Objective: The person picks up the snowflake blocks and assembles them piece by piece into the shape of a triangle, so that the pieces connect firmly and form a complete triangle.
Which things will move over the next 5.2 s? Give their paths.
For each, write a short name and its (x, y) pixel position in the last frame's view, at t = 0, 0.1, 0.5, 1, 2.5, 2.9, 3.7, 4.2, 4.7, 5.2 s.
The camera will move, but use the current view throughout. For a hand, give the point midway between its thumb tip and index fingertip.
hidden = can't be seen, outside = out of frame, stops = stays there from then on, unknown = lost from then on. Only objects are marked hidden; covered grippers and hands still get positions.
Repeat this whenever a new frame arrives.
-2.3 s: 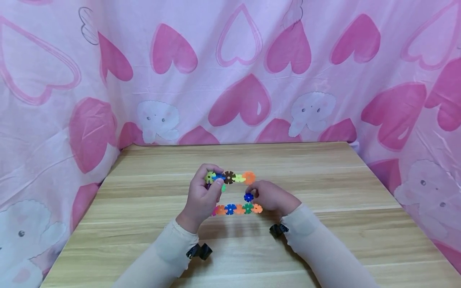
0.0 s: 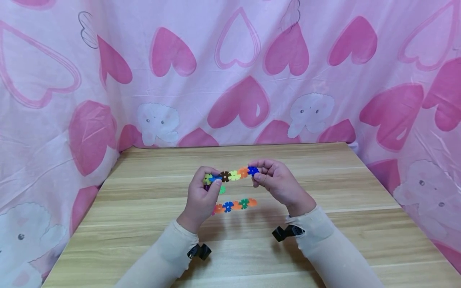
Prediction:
multicolored snowflake block assembly: (225, 176) (225, 176) (226, 179) (224, 175) (221, 172) (220, 172) stops
light green snowflake block: (222, 190) (222, 190) (222, 190) (222, 190) (222, 190) (223, 193) (226, 196) (238, 181) (259, 162) (259, 166)
left hand: (221, 178) (221, 179) (222, 180) (219, 177) (214, 173) (213, 172) stops

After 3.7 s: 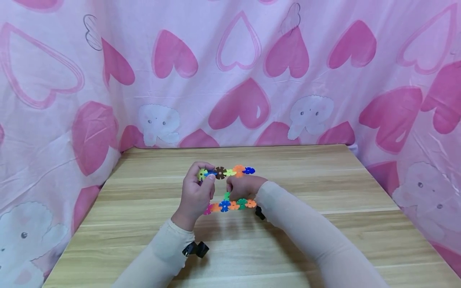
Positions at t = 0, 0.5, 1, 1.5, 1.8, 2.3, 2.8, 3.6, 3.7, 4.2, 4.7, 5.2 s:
multicolored snowflake block assembly: (220, 173) (219, 172) (217, 170) (218, 171) (218, 173) (217, 170) (203, 162) (225, 170) (225, 170) (229, 173) (230, 174) (224, 170)
dark blue snowflake block: (249, 170) (247, 169) (246, 167) (247, 169) (248, 170) (246, 167) (230, 148) (252, 160) (252, 159) (254, 161) (254, 161) (238, 148)
light green snowflake block: (227, 196) (239, 181) (259, 163) (259, 166) (259, 168) (257, 165) (240, 144) (262, 154) (262, 154) (264, 156) (263, 156) (244, 141)
left hand: (213, 172) (212, 172) (211, 170) (211, 172) (212, 174) (210, 171) (196, 167) (220, 170) (221, 171) (225, 174) (229, 175) (224, 170)
right hand: (231, 199) (241, 183) (259, 163) (258, 167) (258, 169) (256, 165) (245, 177) (259, 157) (260, 157) (259, 159) (259, 158) (253, 164)

